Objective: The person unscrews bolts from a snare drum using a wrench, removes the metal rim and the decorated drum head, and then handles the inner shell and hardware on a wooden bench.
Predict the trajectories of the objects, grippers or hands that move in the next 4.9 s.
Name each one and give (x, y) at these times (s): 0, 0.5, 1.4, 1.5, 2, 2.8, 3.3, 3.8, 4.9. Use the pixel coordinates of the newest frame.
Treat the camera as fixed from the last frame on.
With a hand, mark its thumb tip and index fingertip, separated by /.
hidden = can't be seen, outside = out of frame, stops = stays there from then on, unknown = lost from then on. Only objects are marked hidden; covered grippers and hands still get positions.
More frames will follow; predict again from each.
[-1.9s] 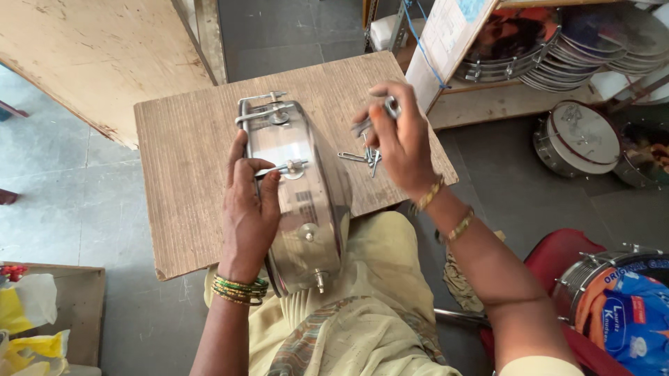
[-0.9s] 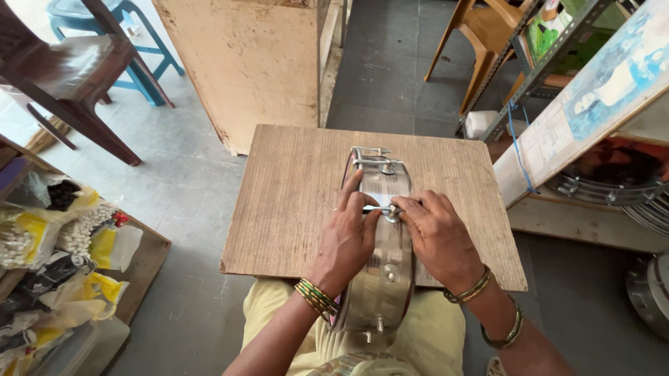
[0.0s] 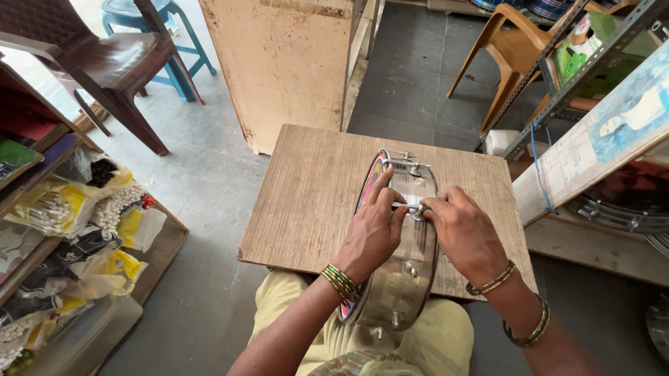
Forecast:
steel snare drum with colourful head: (392, 242) (394, 242) (398, 241) (397, 242) (395, 242) (393, 241) (392, 241) (401, 240) (409, 241)
left hand: (404, 208)/(397, 201) (410, 210)/(402, 203) (414, 210)/(405, 203) (413, 209)/(404, 202) (409, 206)/(401, 200) (408, 204)/(400, 199) (408, 206)/(400, 199) (406, 203)/(401, 196) (411, 208)/(392, 176)
right hand: (427, 214)/(424, 200) (427, 216)/(426, 203) (435, 213)/(433, 205) (434, 212)/(437, 207) (432, 211)/(428, 198) (430, 211)/(435, 196) (434, 210)/(432, 195) (443, 223)/(429, 204) (439, 213)/(439, 203)

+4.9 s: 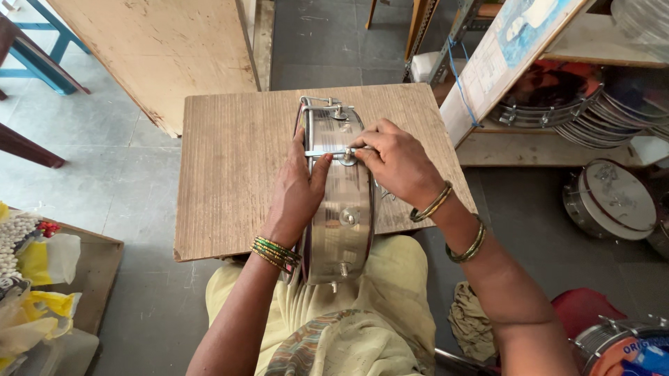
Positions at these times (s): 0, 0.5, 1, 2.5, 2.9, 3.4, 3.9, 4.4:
steel hook bolt with nut: (330, 154) (337, 156) (340, 149) (344, 150) (343, 149) (341, 149) (336, 147) (342, 150)
left hand: (329, 157)/(301, 127) (335, 159)/(312, 128) (335, 156)/(314, 127) (329, 153)/(330, 126) (327, 153)/(326, 126) (327, 153)/(324, 125) (323, 150)/(320, 124) (331, 151)/(327, 122)
right hand: (357, 156)/(355, 145) (366, 157)/(364, 145) (377, 160)/(368, 138) (365, 152)/(362, 135) (363, 152)/(361, 139) (365, 155)/(367, 136) (353, 159)/(363, 125) (365, 153)/(362, 141)

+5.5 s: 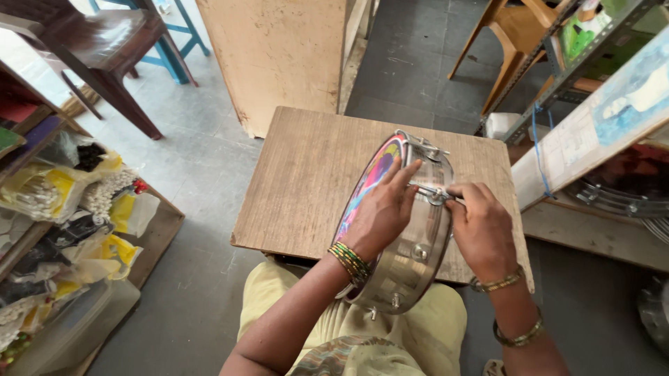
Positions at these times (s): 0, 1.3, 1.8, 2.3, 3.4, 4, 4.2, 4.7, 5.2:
steel snare drum with colourful head: (395, 221) (408, 224) (413, 229) (417, 229) (412, 227) (408, 226) (404, 224) (391, 243) (393, 254)
steel hook bolt with nut: (431, 192) (417, 186) (423, 194) (431, 197) (444, 196) (465, 215) stops
left hand: (416, 189)/(416, 160) (411, 191)/(384, 179) (411, 195)/(400, 180) (414, 197)/(405, 185) (419, 194)/(414, 182) (401, 197)/(394, 177) (393, 194)/(388, 176) (398, 231)/(383, 195) (423, 298)/(419, 248)
right hand: (449, 201)/(450, 187) (447, 202)/(450, 191) (453, 203)/(454, 191) (456, 208)/(459, 192) (437, 206)/(449, 190) (459, 216)/(469, 216) (460, 235)/(468, 230) (418, 260)/(406, 269) (426, 276)/(414, 249)

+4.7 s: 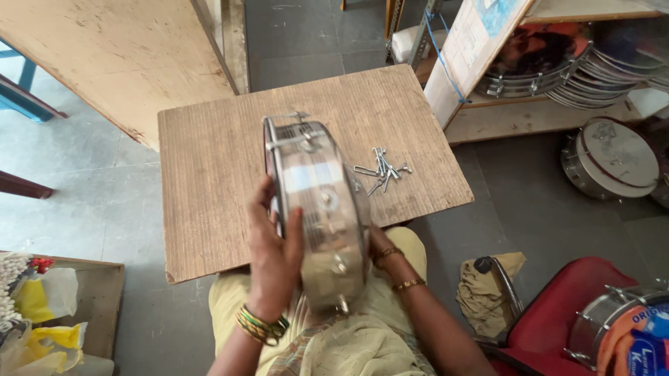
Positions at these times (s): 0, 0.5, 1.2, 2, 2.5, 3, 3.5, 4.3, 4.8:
steel snare drum with colourful head: (319, 214) (317, 228) (326, 197) (272, 162) (275, 162) (280, 163) (288, 166) (280, 174) (273, 175)
small steel wrench: (376, 185) (376, 185) (376, 185) (376, 185) (370, 193) (369, 204) (370, 192) (372, 156) (278, 128)
steel hook bolt with nut: (293, 140) (293, 140) (293, 140) (274, 146) (275, 147) (282, 148) (291, 150) (278, 157) (257, 161)
left hand: (298, 211)/(271, 179) (349, 263)/(328, 218) (355, 260)/(324, 202) (263, 155)/(250, 159) (265, 160)/(255, 161) (275, 153)/(264, 153) (281, 155)/(270, 153) (283, 153)/(272, 147) (280, 155)/(266, 150)
right hand: (359, 214)/(352, 226) (359, 232)/(343, 209) (368, 187)/(345, 181) (391, 199)/(389, 197) (370, 204)/(369, 203) (371, 213)/(369, 211) (363, 218)/(361, 216) (385, 121)/(385, 114) (312, 75)/(307, 65)

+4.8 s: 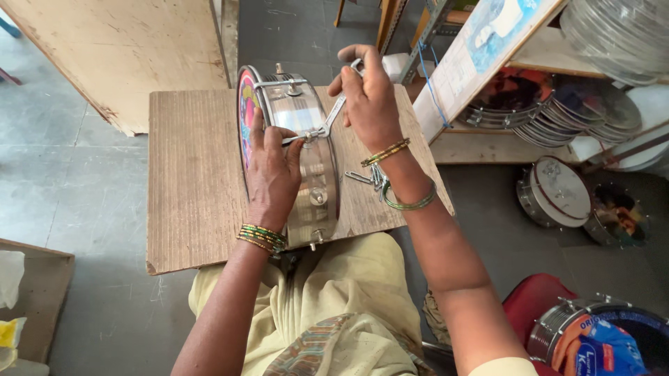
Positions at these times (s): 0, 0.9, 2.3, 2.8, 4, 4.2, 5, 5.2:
small steel wrench: (338, 106) hidden hidden (301, 104) (309, 101) (298, 103) hidden hidden
steel hook bolt with nut: (302, 137) (298, 137) (289, 138) (287, 142) (293, 141) (292, 141) (290, 139) (297, 138)
left hand: (300, 140)/(286, 134) (295, 140)/(283, 135) (285, 143)/(273, 138) (288, 144)/(276, 140) (295, 144)/(282, 139) (295, 144)/(281, 138) (292, 142)/(279, 136) (299, 142)/(286, 136)
right hand: (346, 68)/(341, 59) (326, 129)/(328, 115) (336, 170)/(335, 168) (293, 61)/(293, 55) (299, 72)/(296, 55) (282, 80)/(283, 62) (309, 131)/(302, 124) (317, 137)/(309, 131)

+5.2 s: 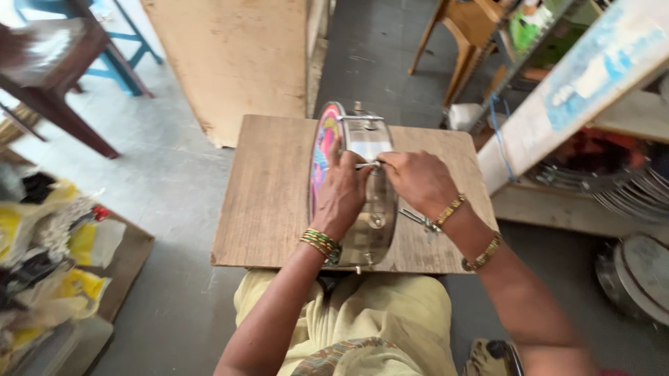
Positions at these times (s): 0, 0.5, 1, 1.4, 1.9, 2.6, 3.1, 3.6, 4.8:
steel hook bolt with nut: (368, 165) (373, 163) (372, 163) (374, 165) (376, 163) (379, 164) (382, 161) (383, 163) (377, 160)
right hand: (386, 168)/(379, 161) (387, 171)/(390, 158) (385, 170)/(387, 156) (385, 169)/(388, 154) (389, 169)/(392, 158) (393, 169)/(396, 158) (396, 168)/(401, 155) (397, 168)/(400, 156) (397, 195)/(400, 158)

